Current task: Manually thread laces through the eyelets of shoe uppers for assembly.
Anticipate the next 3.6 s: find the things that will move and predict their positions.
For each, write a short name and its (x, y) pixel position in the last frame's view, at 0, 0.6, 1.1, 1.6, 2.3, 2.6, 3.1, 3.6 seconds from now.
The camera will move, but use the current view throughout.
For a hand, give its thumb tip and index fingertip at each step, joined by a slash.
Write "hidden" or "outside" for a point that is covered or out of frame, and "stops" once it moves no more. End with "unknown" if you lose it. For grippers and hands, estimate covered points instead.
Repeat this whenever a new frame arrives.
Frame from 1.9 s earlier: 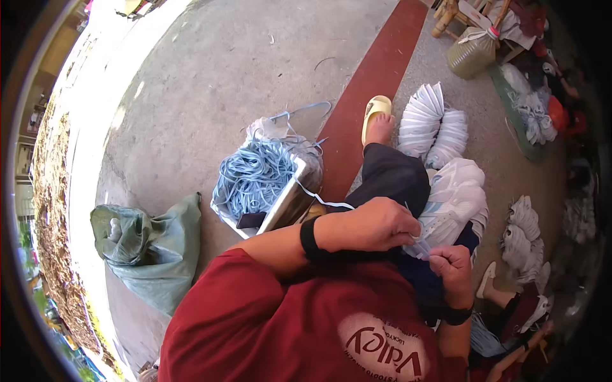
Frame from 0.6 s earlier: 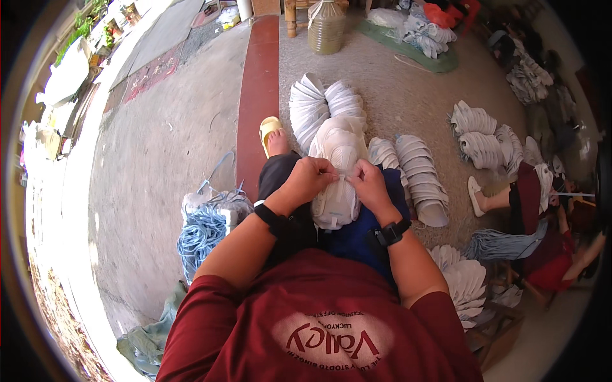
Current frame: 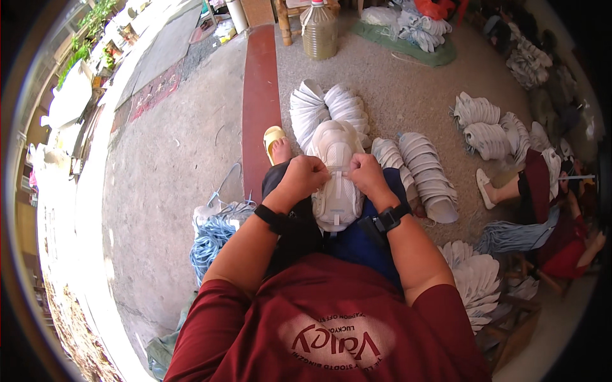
light blue shoelace: (338, 174) (337, 175) (340, 175) (343, 173) (331, 172) (329, 171) (337, 187) (327, 172)
left hand: (328, 175)/(324, 178) (327, 177)/(322, 180) (330, 171)/(324, 173) (334, 173)/(331, 172) (293, 177)/(297, 168) (238, 167)/(238, 163) (113, 218)/(117, 217) (112, 266)/(114, 268)
right hand: (343, 174)/(354, 172) (340, 176)/(351, 172) (343, 176)/(355, 174) (349, 180)/(348, 169) (360, 179)/(359, 176) (380, 177)/(381, 178) (556, 277)/(555, 278) (453, 215)/(455, 217)

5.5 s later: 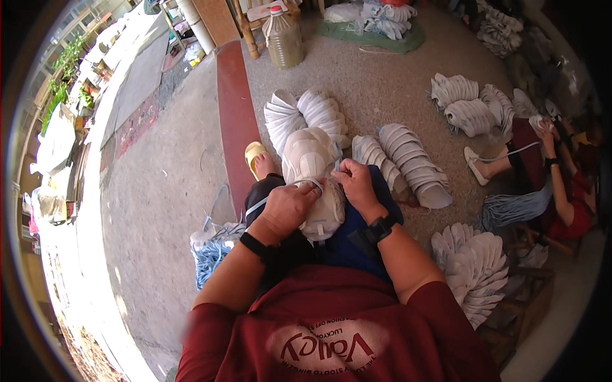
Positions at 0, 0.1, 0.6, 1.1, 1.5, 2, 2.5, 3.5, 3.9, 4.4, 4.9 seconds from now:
light blue shoelace: (316, 181) (316, 182) (310, 182) (314, 185) (315, 178) (317, 177) (315, 182) (311, 185) (300, 193) (292, 200) (297, 186)
left hand: (311, 203)/(323, 190) (310, 200)/(321, 186) (307, 192)/(316, 186) (311, 205)/(317, 196) (306, 199)/(317, 186) (309, 201)/(320, 188) (309, 205)/(322, 188) (329, 244)/(320, 245) (333, 245)/(327, 238) (287, 241)/(287, 239) (269, 201)/(269, 203)
right hand: (333, 173)/(338, 176) (332, 172)/(338, 175) (312, 177)/(322, 172) (321, 184)/(327, 180) (323, 177)/(326, 174) (325, 176)/(330, 175) (329, 178)/(331, 178) (338, 221)/(338, 220) (327, 219)/(337, 239) (304, 192)/(321, 212) (317, 200)/(312, 186)

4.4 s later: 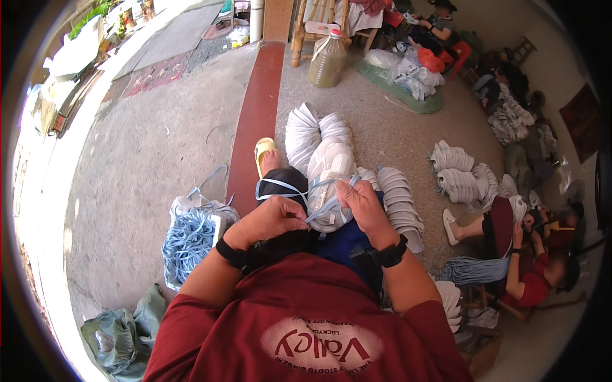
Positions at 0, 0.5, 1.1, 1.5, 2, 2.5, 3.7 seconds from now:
white shoe upper: (331, 194) (331, 194) (328, 197) (333, 196) (333, 194) (330, 197) (362, 220)
light blue shoelace: (323, 185) (320, 180) (330, 175) (336, 177) (339, 176) (337, 180) (361, 223)
left hand: (302, 221)/(301, 219) (293, 183)/(292, 185) (327, 174)/(323, 173) (326, 174)/(322, 174) (328, 173)/(324, 172) (329, 182)/(327, 175) (341, 212)/(363, 199)
right hand: (341, 180)/(345, 203) (330, 198)/(330, 186) (335, 184)/(336, 177) (353, 177)/(347, 177) (351, 171)/(344, 178) (332, 182)/(338, 183) (372, 235)/(376, 247)

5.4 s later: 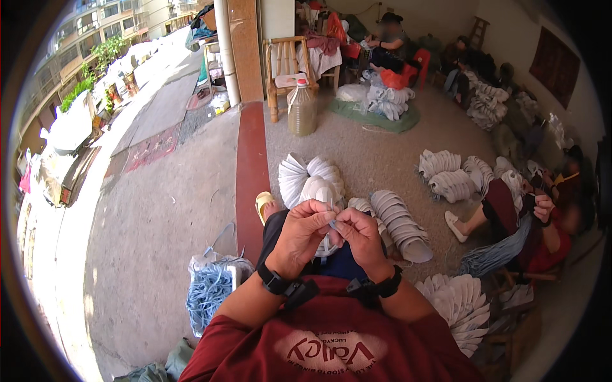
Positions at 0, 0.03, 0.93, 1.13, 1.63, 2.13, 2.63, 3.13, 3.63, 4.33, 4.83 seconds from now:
white shoe upper: (325, 235) (325, 235) (321, 222) (319, 225) (323, 215) (319, 215) (320, 216) (318, 219) (322, 224) stops
light blue shoelace: (332, 224) (332, 225) (294, 225) (294, 229) (319, 215) (317, 213) (321, 213) (313, 244) (316, 254) (326, 226) (330, 224)
left hand: (330, 213)/(326, 214) (331, 214)/(327, 215) (322, 239)/(323, 225) (329, 219)/(320, 200) (346, 248)/(335, 252) (338, 242)/(334, 247) (337, 235)/(334, 246) (343, 243)/(338, 248) (351, 257)/(345, 266) (355, 266)/(351, 258) (358, 271)/(360, 263)
right hand: (337, 223)/(336, 228) (337, 223)/(336, 228) (451, 21)/(434, 37) (411, 47)/(395, 47) (335, 191)/(330, 188) (332, 211)/(334, 212) (335, 204)/(339, 209) (319, 208)/(323, 209) (317, 207)/(323, 206) (336, 233)/(333, 223) (325, 230)/(328, 223)

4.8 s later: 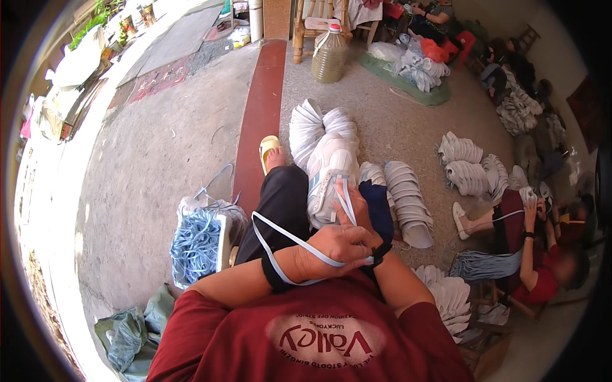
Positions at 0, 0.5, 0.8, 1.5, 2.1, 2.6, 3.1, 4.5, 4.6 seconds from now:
light blue shoelace: (343, 196) (335, 182) (336, 183) (339, 182) (335, 180) stops
left hand: (364, 262)/(369, 254) (180, 197)/(187, 205) (209, 223)/(212, 230) (326, 176)/(323, 176) (312, 184)/(308, 183) (209, 199)/(210, 193) (132, 240)/(132, 238) (311, 183)/(308, 183) (311, 183)/(308, 183)
right hand: (334, 199)/(339, 191) (420, 217)/(411, 226) (425, 249)/(422, 251) (346, 197)/(351, 185) (358, 193)/(359, 193) (431, 241)/(432, 232) (469, 313)/(467, 317) (359, 178)/(361, 182) (360, 175)/(362, 180)

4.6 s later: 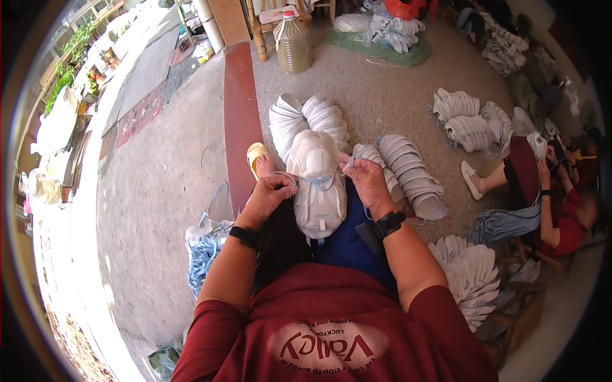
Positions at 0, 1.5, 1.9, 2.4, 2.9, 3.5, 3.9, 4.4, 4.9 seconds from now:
light blue shoelace: (318, 180) (323, 172) (322, 178) (303, 174) (310, 177) (306, 176) (340, 170) (336, 169) (337, 178)
left hand: (296, 191)/(292, 192) (323, 184)/(324, 181) (325, 200)/(323, 196) (269, 176)/(268, 179) (307, 179)/(303, 178) (301, 181)/(296, 184) (296, 185)/(296, 182) (298, 186)/(297, 180) (330, 194)/(321, 192)
right hand: (344, 169)/(348, 174) (337, 180)/(337, 180) (333, 184)/(334, 181) (321, 193)/(319, 188) (320, 193)/(317, 180) (310, 185)/(306, 183) (303, 184)/(307, 184) (307, 188)/(311, 188) (344, 211)/(345, 217)

